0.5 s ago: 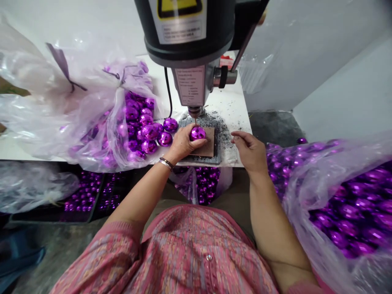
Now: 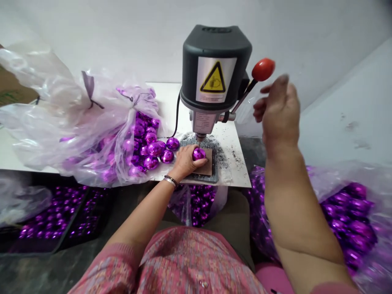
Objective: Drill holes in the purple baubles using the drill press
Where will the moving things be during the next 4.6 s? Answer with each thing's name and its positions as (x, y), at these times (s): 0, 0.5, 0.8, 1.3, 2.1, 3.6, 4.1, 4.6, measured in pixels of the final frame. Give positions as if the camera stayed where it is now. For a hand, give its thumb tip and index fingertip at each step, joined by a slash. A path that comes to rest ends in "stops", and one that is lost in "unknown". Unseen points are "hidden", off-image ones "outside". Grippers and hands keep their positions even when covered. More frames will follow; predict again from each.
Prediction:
shiny purple bauble: (198, 154) (200, 154) (200, 154) (201, 154) (201, 154) (193, 184) (186, 196) (194, 205)
drill press lever with red knob: (248, 90) (245, 97) (241, 114) (236, 126) (234, 133) (246, 111) stops
left hand: (203, 159)/(199, 148) (205, 160)/(200, 149) (205, 160)/(201, 149) (204, 160)/(200, 148) (205, 160)/(199, 148) (202, 197)/(194, 172) (174, 185)/(191, 188) (200, 218)/(191, 188)
right hand: (289, 69)/(257, 91) (261, 43)/(251, 68) (266, 83)/(250, 101) (252, 123)/(236, 114) (245, 139)/(234, 123) (273, 65)/(253, 78) unknown

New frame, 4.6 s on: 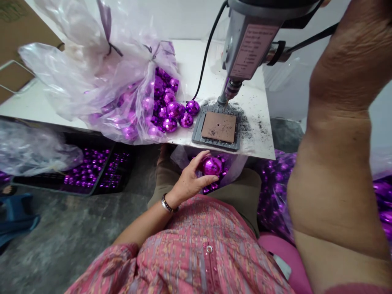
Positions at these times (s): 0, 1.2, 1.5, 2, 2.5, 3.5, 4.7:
shiny purple bauble: (175, 110) (175, 110) (174, 110) (191, 118) (207, 116) (220, 119) (220, 120)
drill press lever with red knob: (314, 39) (306, 48) (307, 46) (310, 42) (310, 40) (310, 42) (290, 68)
left hand: (218, 178)/(209, 151) (170, 121)/(177, 102) (172, 118)/(179, 102) (195, 114)/(196, 110) (214, 114)/(209, 114) (224, 128)/(222, 116) (226, 129)/(223, 118)
right hand: outside (359, 1)/outside outside/(320, 2) outside/(317, 2) outside outside (307, 76)/(294, 48)

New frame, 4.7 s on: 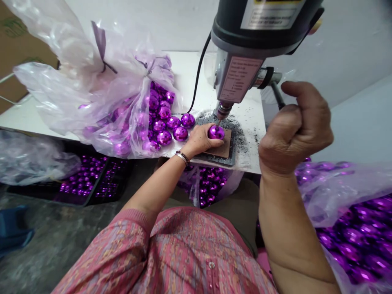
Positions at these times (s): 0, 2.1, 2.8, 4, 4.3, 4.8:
shiny purple bauble: (180, 133) (181, 133) (197, 134) (213, 134) stops
drill press lever with red knob: (279, 98) (300, 69) (301, 69) (302, 73) (305, 71) (299, 73)
left hand: (221, 143)/(218, 132) (177, 140)/(183, 128) (200, 137)/(199, 126) (216, 141)/(216, 129) stops
right hand: (297, 107)/(281, 79) outside/(305, 25) (367, 3)/(302, 48) (378, 2)/(297, 45) outside/(302, 67) (362, 13)/(289, 66)

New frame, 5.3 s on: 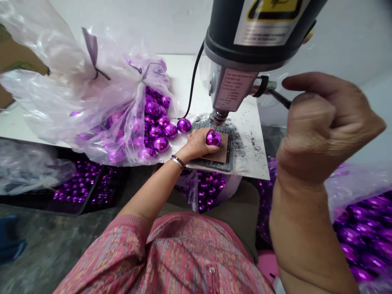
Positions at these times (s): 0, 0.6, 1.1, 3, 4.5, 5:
shiny purple bauble: (184, 125) (184, 125) (184, 125) (186, 126) (52, 149) hidden
drill press lever with red knob: (281, 98) (277, 109) (268, 108) hidden hidden hidden
left hand: (215, 148)/(214, 133) (216, 148)/(213, 134) (217, 148)/(214, 134) (183, 132)/(185, 120) (33, 147)/(73, 148) (164, 150)/(165, 139)
right hand: (302, 103)/(279, 81) (287, 122)/(265, 102) (274, 133)/(256, 117) unknown

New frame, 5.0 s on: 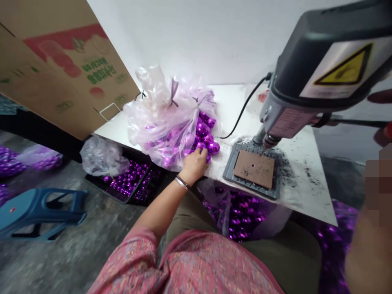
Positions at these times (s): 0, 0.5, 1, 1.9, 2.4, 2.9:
shiny purple bauble: (204, 157) (222, 156) (245, 156) (254, 158) stops
drill press lever with red knob: hidden hidden (371, 120) (370, 119) (360, 127) (352, 138)
left hand: (206, 162)/(207, 152) (223, 156)/(222, 145) (252, 157)/(245, 154) (259, 168)/(257, 151) (258, 167)/(255, 152) (259, 167)/(256, 158)

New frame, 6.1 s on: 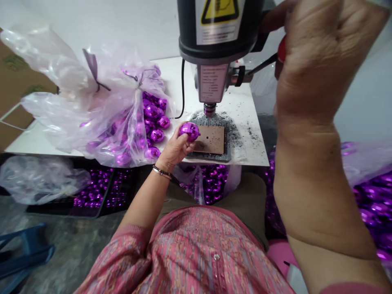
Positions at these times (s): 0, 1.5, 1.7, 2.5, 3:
shiny purple bauble: (189, 132) (211, 131) (210, 132) stops
drill press lever with red knob: (265, 64) hidden hidden (254, 88) (252, 95)
left hand: (192, 131)/(188, 122) (212, 140)/(209, 125) stops

